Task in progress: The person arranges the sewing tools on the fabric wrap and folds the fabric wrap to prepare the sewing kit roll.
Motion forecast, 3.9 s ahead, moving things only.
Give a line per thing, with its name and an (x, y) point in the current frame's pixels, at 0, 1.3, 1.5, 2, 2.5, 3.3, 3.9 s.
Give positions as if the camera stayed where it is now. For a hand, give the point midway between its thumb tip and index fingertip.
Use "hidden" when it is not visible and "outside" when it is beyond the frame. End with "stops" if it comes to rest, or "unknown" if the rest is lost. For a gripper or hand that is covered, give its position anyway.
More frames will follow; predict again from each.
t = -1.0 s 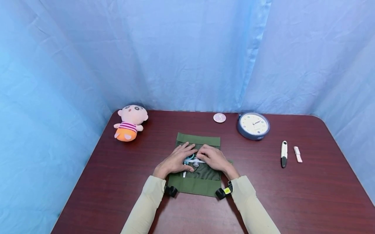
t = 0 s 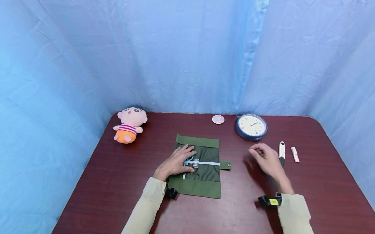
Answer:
left hand: (199, 160) (180, 158) (180, 158) unknown
right hand: (252, 149) (285, 156) (285, 158) (282, 162) (284, 164) (290, 162) (297, 162)

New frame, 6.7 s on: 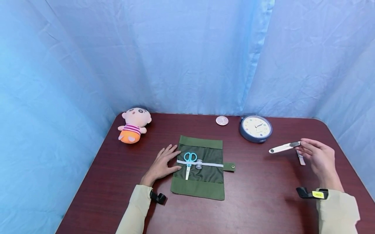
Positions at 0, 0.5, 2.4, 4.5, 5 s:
white thread snips with dark cap: (285, 148) (272, 147) (216, 150) (206, 164) (206, 167)
right hand: (302, 140) (288, 137) (227, 137) (209, 148) (208, 151)

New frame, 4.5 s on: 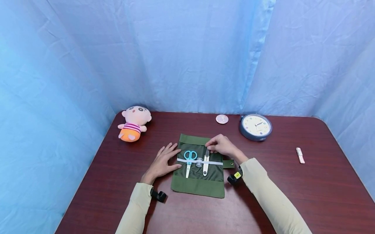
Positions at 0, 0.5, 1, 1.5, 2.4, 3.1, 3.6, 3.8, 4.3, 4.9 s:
right hand: (209, 146) (208, 149) (208, 149) (216, 144) (248, 144) (288, 146) (302, 149) (304, 150) (302, 151) (300, 150)

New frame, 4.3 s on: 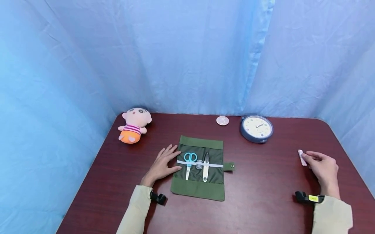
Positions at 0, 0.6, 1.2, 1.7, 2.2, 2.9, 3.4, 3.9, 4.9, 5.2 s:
small pale pink folded measuring tape: (302, 157) (301, 157) (299, 156) (298, 155) (298, 154) (299, 153) (299, 153) (298, 153) (267, 143) (256, 143)
right hand: (304, 153) (303, 152) (299, 151) (297, 148) (296, 147) (299, 148) (301, 149) (300, 149) (268, 140) (256, 139)

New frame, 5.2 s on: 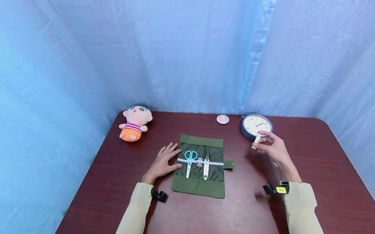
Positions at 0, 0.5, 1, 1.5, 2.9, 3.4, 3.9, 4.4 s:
small pale pink folded measuring tape: (257, 141) (242, 140) (233, 140) (220, 143) (219, 152) (218, 154) stops
right hand: (256, 138) (243, 137) (233, 137) (222, 141) (221, 149) (221, 150) (222, 153) (221, 154)

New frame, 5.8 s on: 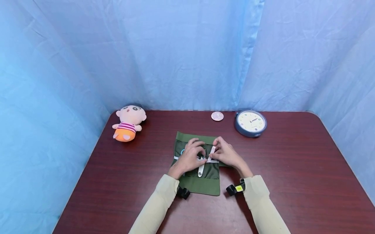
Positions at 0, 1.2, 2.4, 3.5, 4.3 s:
left hand: (207, 157) (182, 158) unknown
right hand: (214, 150) (214, 148) (213, 149) (213, 149) (219, 171)

